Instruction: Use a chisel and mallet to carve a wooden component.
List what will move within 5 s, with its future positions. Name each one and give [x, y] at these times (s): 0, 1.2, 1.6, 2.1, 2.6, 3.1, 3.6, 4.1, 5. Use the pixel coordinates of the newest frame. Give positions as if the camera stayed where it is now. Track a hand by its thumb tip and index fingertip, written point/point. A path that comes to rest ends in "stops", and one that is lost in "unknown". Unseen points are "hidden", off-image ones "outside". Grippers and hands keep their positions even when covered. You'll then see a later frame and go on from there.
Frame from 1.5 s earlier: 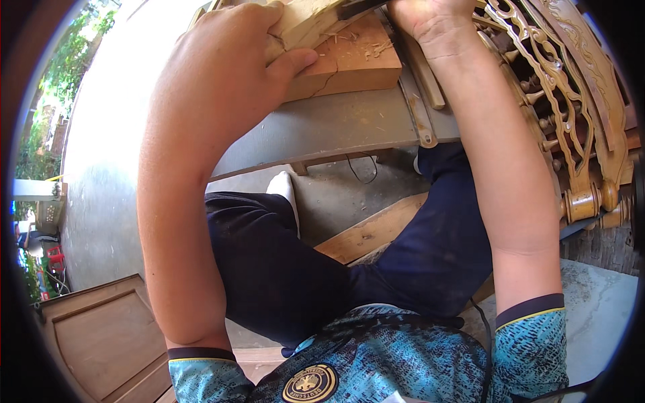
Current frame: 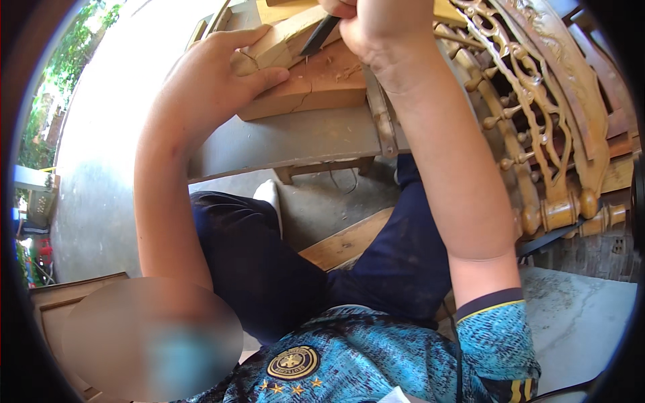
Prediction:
wooden-handled chisel: [324, 29] [282, 21] [300, 35] [306, 19] outside outside outside outside outside
curved pale wooden workpiece: [272, 50] [274, 45] [280, 44] [268, 48] [286, 38] [291, 39] [284, 43] [290, 39] [284, 42]
left hand: [281, 71]/[258, 33] [273, 61]/[261, 67] [279, 69]/[267, 38] [273, 71]/[262, 33] [281, 69]/[270, 36] [284, 69]/[276, 32] [281, 73]/[273, 33] stops

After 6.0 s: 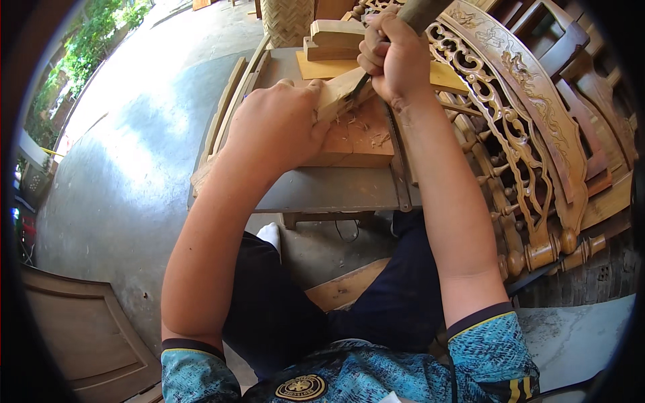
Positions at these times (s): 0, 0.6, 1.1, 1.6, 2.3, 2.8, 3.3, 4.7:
wooden-handled chisel: [393, 40] [402, 44] [419, 39] [423, 45] [388, 40] [391, 39] [397, 34] [407, 39]
right hand: [374, 20]/[387, 35] [369, 32]/[387, 48] [376, 25]/[388, 43] [388, 25]/[407, 47] [362, 17]/[370, 29] [366, 14]/[376, 30] [369, 23]/[389, 37] [385, 25]/[401, 41]

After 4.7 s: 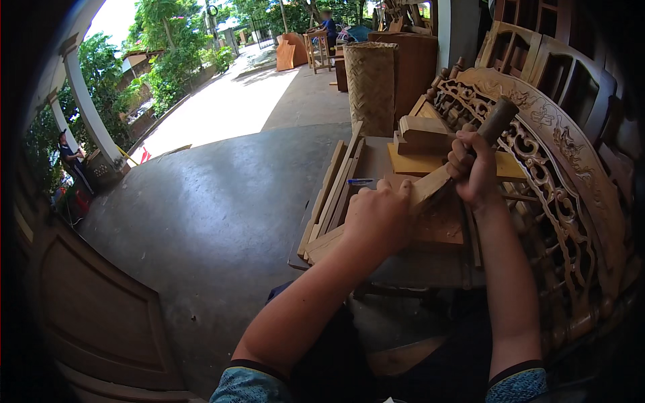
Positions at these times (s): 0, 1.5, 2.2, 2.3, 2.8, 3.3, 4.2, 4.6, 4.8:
curved pale wooden workpiece: [421, 191] [406, 209] [407, 215] [406, 214] [406, 215] [405, 215] [405, 216] [405, 218] [407, 221]
left hand: [410, 213]/[400, 182] [420, 216]/[417, 200] [422, 224]/[420, 201] [422, 223]/[418, 203] [420, 222]/[418, 201] [419, 225]/[419, 201] [418, 229]/[420, 200] [420, 231]/[423, 197] [423, 234]/[424, 197]
right hand: [461, 132]/[473, 145] [477, 268]/[485, 267] [446, 281]/[461, 269] [444, 283]/[460, 268] [438, 286]/[455, 263] [441, 291]/[459, 259] [453, 309]/[471, 261] [496, 344]/[523, 292] [531, 384]/[566, 348]

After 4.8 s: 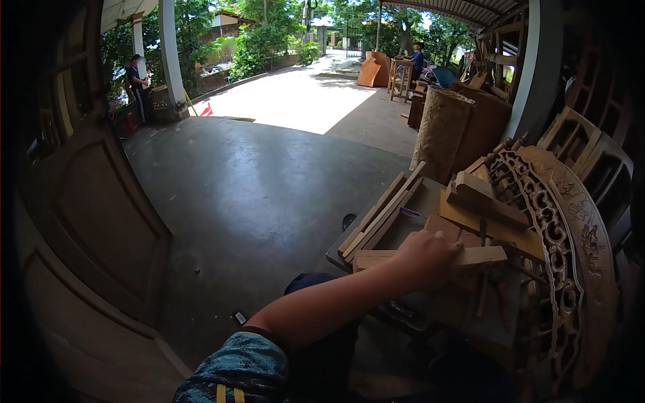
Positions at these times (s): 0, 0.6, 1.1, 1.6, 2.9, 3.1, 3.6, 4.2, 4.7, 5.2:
wooden-handled chisel: hidden [577, 325] [531, 255] [516, 246] [524, 232] [527, 240] [512, 254] [529, 248] [528, 247] [511, 253]
curved pale wooden workpiece: [435, 259] [453, 259] [449, 261] [450, 261] [434, 255] [456, 256] [445, 253] [453, 250] [448, 246] [445, 245]
left hand: [444, 275]/[456, 245] [449, 271]/[446, 245] [445, 275]/[441, 244] [442, 277]/[441, 248] [445, 256]/[444, 250] [440, 264]/[439, 247] [438, 272]/[437, 234] [451, 250]/[438, 233] [445, 270]/[439, 231] [438, 264]/[435, 229]

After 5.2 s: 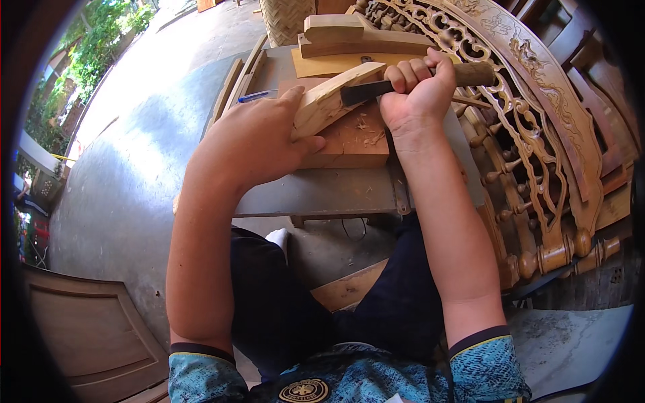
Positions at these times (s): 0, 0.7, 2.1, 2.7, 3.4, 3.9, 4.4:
wooden-handled chisel: [423, 81] [416, 82] [428, 56] [419, 70] [415, 86] [410, 79] [465, 122]
curved pale wooden workpiece: [314, 111] [313, 112] [315, 109] [318, 109] [309, 114] [311, 118] [329, 125]
left hand: [316, 141]/[292, 98] [314, 137]/[303, 95] [312, 137]/[302, 93] [318, 138]/[301, 93] [307, 138]/[299, 90] [293, 143]/[307, 93] [316, 140]/[348, 102]
right hand: [428, 51]/[431, 71] [422, 51]/[424, 71] [400, 25]/[425, 61] [423, 39]/[437, 66] [425, 52]/[427, 71] [459, 37]/[459, 59] [495, 21]/[484, 61]

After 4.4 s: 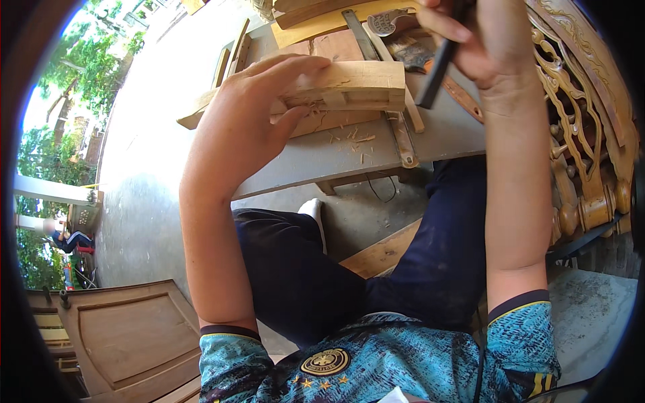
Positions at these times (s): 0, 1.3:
wooden-handled chisel: [448, 45] [419, 38]
curved pale wooden workpiece: [307, 88] [335, 75]
left hand: [299, 106]/[319, 59] [327, 81]/[325, 74]
right hand: outside [374, 67]/[376, 48]

